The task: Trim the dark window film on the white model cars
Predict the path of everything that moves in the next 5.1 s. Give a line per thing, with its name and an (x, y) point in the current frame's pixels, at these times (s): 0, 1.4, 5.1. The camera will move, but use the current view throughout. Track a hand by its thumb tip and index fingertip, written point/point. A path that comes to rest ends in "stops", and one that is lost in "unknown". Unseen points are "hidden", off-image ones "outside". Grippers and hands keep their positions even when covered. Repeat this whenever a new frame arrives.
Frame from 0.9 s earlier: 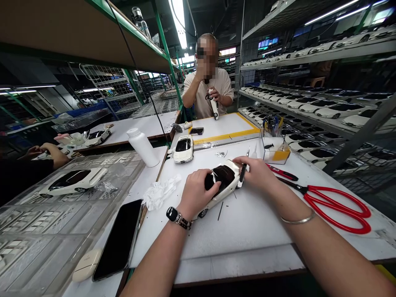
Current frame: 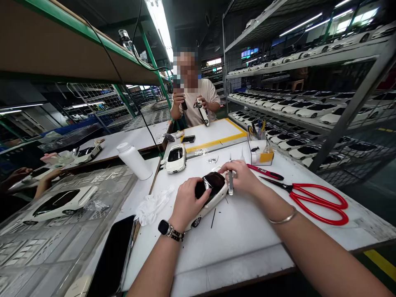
white model car: (210, 195) (189, 150) (197, 152)
white model car: (61, 205) (61, 205) (214, 216)
left hand: (208, 189)/(203, 181) (199, 157)/(178, 151) (210, 245)/(206, 231)
right hand: (227, 179)/(220, 177) (223, 168)/(220, 170) (223, 174)/(221, 176)

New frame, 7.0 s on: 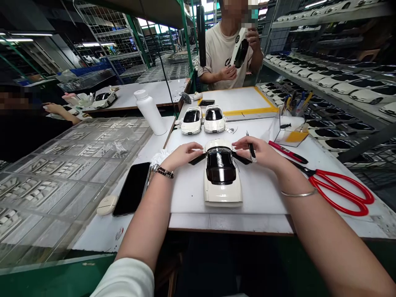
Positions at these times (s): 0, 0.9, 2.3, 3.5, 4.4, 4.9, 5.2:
white model car: (222, 173) (223, 172) (221, 161) (229, 163) (228, 162) (221, 163) (222, 163)
black tweezers: (251, 148) (266, 135) (233, 146) (253, 143) (261, 132) (242, 127) (244, 127)
left hand: (203, 152)/(203, 150) (240, 153)/(223, 141) (210, 174)/(216, 147) (218, 164)/(214, 165) (221, 158)/(216, 161) (220, 159)/(215, 162) (222, 161)/(216, 163)
right hand: (237, 153)/(235, 146) (254, 133)/(254, 135) (227, 164)/(233, 165) (240, 142)/(250, 148) (248, 129)/(256, 131) (238, 127)/(242, 128) (238, 128)/(243, 129)

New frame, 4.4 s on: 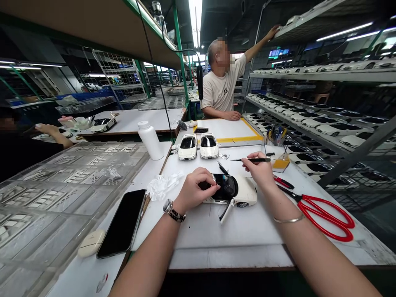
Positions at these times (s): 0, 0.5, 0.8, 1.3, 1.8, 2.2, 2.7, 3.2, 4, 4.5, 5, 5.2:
black tweezers: (252, 160) (236, 154) (237, 154) (240, 154) (239, 155) (240, 155) (240, 152) (228, 160) stops
left hand: (219, 185)/(214, 188) (219, 187)/(214, 190) (220, 188)/(215, 190) (220, 188)/(215, 190) (220, 187)/(214, 189) (220, 187)/(215, 190) (216, 180)/(211, 183) (210, 171)/(207, 174) (211, 173)/(206, 176) (210, 172)/(206, 176) (213, 176)/(208, 170) (215, 187)/(211, 173)
right hand: (241, 158)/(248, 159) (232, 154)/(235, 155) (232, 155)/(236, 156) (235, 155)/(239, 156) (234, 156)/(240, 155) (234, 156)/(240, 155) (235, 152)/(240, 151) (226, 159)/(231, 159) (225, 161)/(230, 160) (228, 160)/(232, 159) stops

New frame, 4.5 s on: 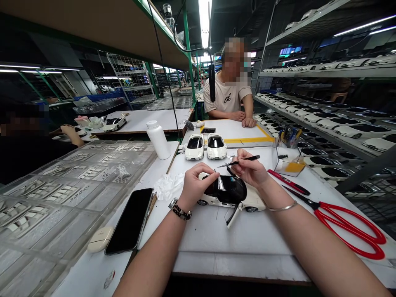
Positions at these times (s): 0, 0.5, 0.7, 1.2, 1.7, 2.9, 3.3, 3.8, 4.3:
black tweezers: (240, 161) (239, 162) (239, 162) (242, 162) (275, 178) (296, 216) stops
red-handled scissors: (335, 219) (335, 219) (335, 219) (335, 219) (335, 219) (333, 208) (288, 211) (303, 214) (316, 237)
left hand: (219, 174)/(214, 177) (222, 178)/(217, 172) (224, 189)/(220, 174) (222, 186)/(219, 188) (225, 187)/(220, 188) (224, 185)/(222, 187) (224, 183)/(219, 184) (225, 185)/(223, 188) (222, 209)/(224, 208)
right hand: (238, 161)/(242, 161) (237, 162)/(241, 163) (238, 161)/(242, 162) (238, 161)/(242, 161) (276, 181)/(271, 178) (332, 208)/(339, 211) (292, 218)/(300, 215) (306, 222)/(311, 215) (325, 247)/(325, 237)

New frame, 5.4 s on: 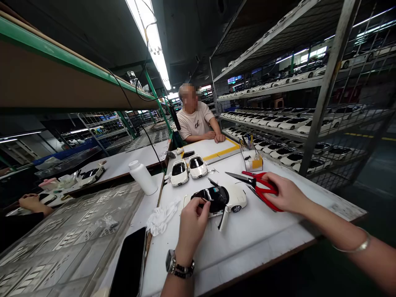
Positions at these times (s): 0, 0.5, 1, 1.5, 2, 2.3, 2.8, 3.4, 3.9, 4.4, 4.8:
red-handled scissors: (259, 185) (235, 173) (239, 176) (237, 188) (236, 189) (236, 189) (237, 178) (249, 175) (243, 175) (237, 186) (237, 185)
left hand: (208, 201)/(208, 208) (201, 190)/(198, 196) (201, 188)/(199, 193) (203, 188)/(202, 192) (204, 189)/(202, 192) (203, 189)/(202, 192) (195, 182)/(200, 187) (194, 181)/(201, 188) (196, 180)/(202, 189) (193, 179)/(196, 188) (193, 180)/(196, 190)
right hand: (263, 191)/(264, 186) (231, 181)/(235, 177) (239, 184)/(241, 177) (241, 195)/(246, 189) (239, 196)/(246, 191) (238, 196)/(245, 190) (239, 184)/(242, 181) (249, 177)/(254, 176) (243, 179)/(248, 177) (240, 194)/(238, 188) (239, 191)/(238, 187)

